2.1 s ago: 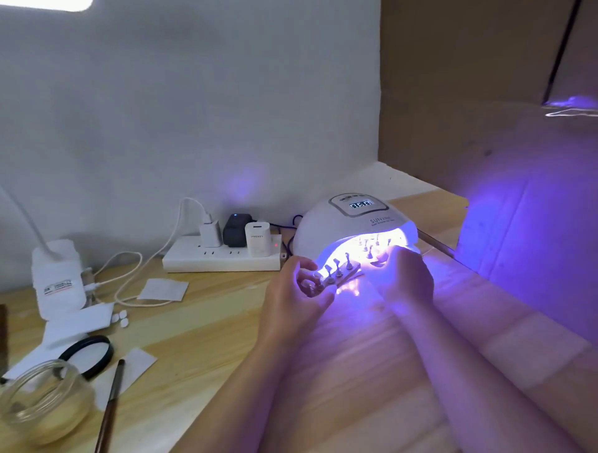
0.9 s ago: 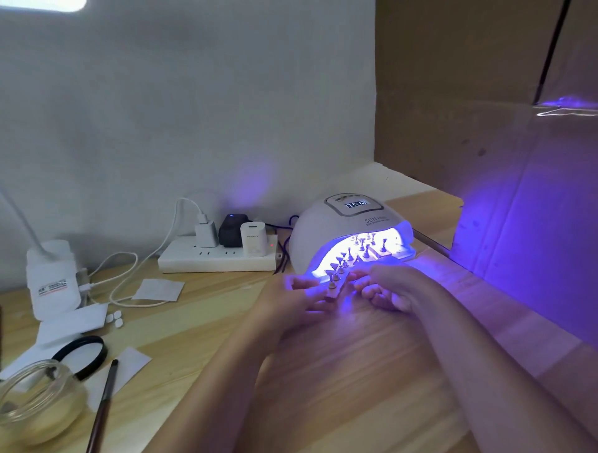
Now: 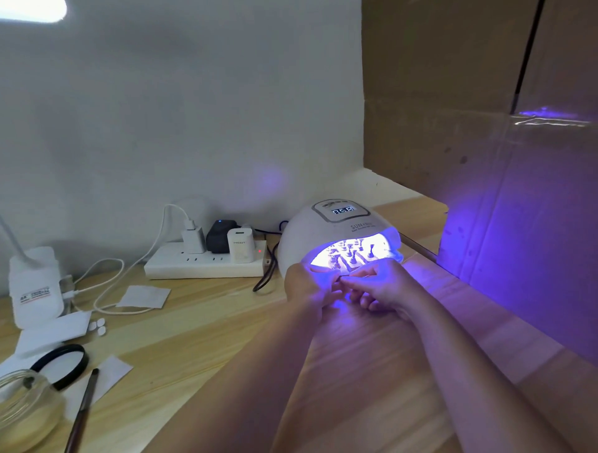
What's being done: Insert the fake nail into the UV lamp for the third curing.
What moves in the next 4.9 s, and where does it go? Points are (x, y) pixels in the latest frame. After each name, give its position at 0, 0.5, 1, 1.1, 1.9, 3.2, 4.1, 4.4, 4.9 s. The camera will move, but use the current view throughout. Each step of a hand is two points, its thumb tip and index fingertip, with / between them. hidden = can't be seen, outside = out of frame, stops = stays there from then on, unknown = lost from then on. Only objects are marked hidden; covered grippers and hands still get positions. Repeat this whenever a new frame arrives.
wooden nail tip stand: (367, 253) (367, 253) (367, 253) (367, 253) (367, 253) (436, 273) (432, 244) (439, 244) (434, 253)
left hand: (337, 274)/(339, 278) (343, 288)/(354, 277) (285, 276)/(299, 293) (282, 275)/(298, 288) (282, 277)/(298, 283) (283, 278)/(300, 287) (285, 280)/(296, 295) (285, 279)/(297, 292) (266, 266)/(276, 297)
right hand: (339, 281)/(342, 287) (348, 267)/(359, 289) (357, 205)/(336, 204) (352, 202)/(330, 195) (377, 242)/(381, 245) (440, 293)/(447, 298) (418, 253)/(424, 276) (418, 249)/(423, 229) (309, 246)/(301, 262)

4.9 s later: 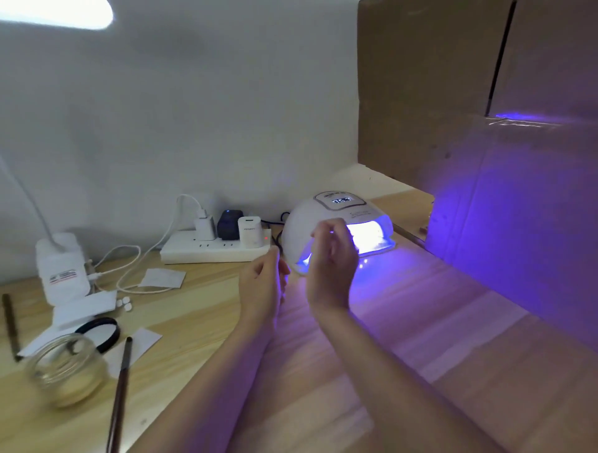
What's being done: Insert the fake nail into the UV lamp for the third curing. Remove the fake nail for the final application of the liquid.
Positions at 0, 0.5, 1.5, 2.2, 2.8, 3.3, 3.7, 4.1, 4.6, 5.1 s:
wooden nail tip stand: hidden outside outside outside (62, 438) (63, 434) (45, 437) (31, 446) outside outside
brown-handled nail brush: (120, 397) (120, 397) (122, 424) (139, 309) (150, 299) (81, 295) (89, 288) (136, 280) (143, 284) (86, 356)
fake nail on metal peg: hidden hidden outside outside outside (5, 436) outside outside outside outside
fake nail on metal peg: hidden hidden outside outside (28, 435) (38, 426) (25, 426) (18, 431) (15, 433) (7, 438)
left hand: (277, 248)/(288, 273) (181, 236)/(204, 259) outside outside outside (19, 452)/(14, 438) (12, 446)/outside (5, 441)/outside (5, 440)/outside outside
right hand: (317, 227)/(311, 241) (229, 229)/(218, 244) (74, 396)/(100, 401) (138, 312)/(111, 305) (133, 254)/(75, 312) (14, 312)/(43, 327) (38, 305)/(54, 319) (90, 289)/(107, 299) (95, 289)/(110, 301) outside/(13, 361)

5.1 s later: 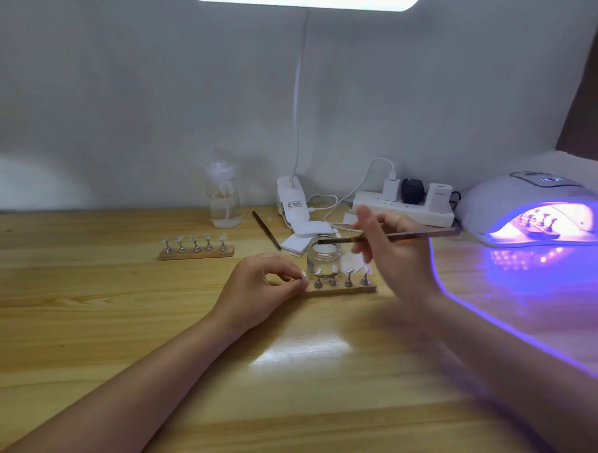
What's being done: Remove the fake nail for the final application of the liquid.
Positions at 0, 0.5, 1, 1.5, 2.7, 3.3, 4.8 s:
brown-handled nail brush: (390, 236) (378, 290) (370, 289) (369, 285) (368, 287) (369, 287) (370, 281)
left hand: (306, 283)/(309, 282) (303, 277)/(307, 268) stops
right hand: (361, 205)/(351, 226) (346, 250)/(327, 274) (339, 251)/(319, 273) (337, 247)/(320, 269) (329, 252)/(319, 274) (332, 251)/(318, 278) (342, 244)/(321, 268)

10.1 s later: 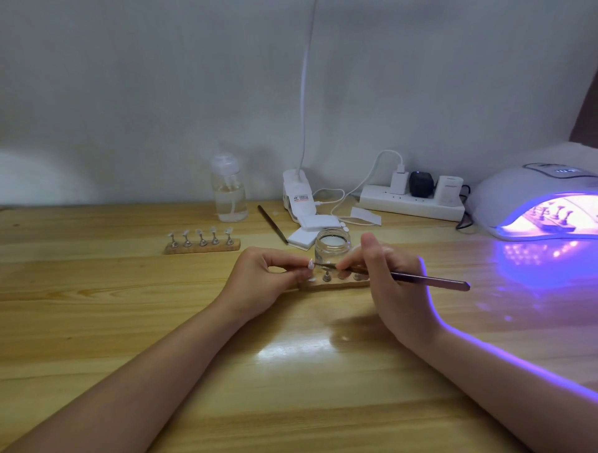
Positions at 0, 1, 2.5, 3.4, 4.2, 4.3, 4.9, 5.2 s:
right hand: (358, 233)/(337, 267) (351, 236)/(329, 268) (353, 238)/(331, 267) (344, 236)/(330, 261) (351, 238)/(329, 265) (352, 236)/(336, 272) (355, 234)/(336, 277) (362, 232)/(338, 262)

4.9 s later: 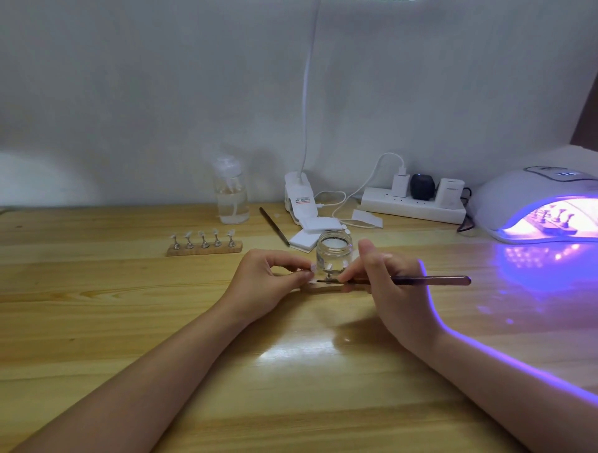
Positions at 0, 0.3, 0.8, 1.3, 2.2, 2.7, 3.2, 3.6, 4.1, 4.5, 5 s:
brown-handled nail brush: (394, 280) (393, 276) (396, 279) (396, 279) (389, 276) (404, 270) (404, 269) (410, 260) (411, 218) (357, 201) (381, 197)
fake nail on metal peg: (313, 269) (313, 270) (315, 271) (314, 272) (314, 271) (313, 268) (313, 271) (306, 275) (298, 273) (299, 275) hidden
fake nail on metal peg: (329, 276) (329, 276) (329, 276) (329, 276) (329, 276) (329, 276) (329, 276) (321, 278) (314, 273) (315, 273) (306, 258)
left hand: (314, 273)/(321, 267) (318, 275)/(319, 269) (316, 275)/(319, 269) (315, 274)/(318, 268) (318, 277)/(317, 273) (324, 278)/(317, 273) (330, 280)/(319, 274) (326, 291)/(323, 273) (323, 283)/(320, 276) (321, 282)/(321, 279) (312, 259)/(311, 261)
right hand: (357, 237)/(338, 280) (364, 235)/(340, 265) (360, 235)/(341, 274) (364, 237)/(341, 276) (360, 238)/(335, 269) (378, 228)/(348, 266) (377, 226)/(349, 262) (367, 226)/(363, 237) (368, 196)/(390, 221) (332, 219)/(342, 221) (352, 205)/(367, 209)

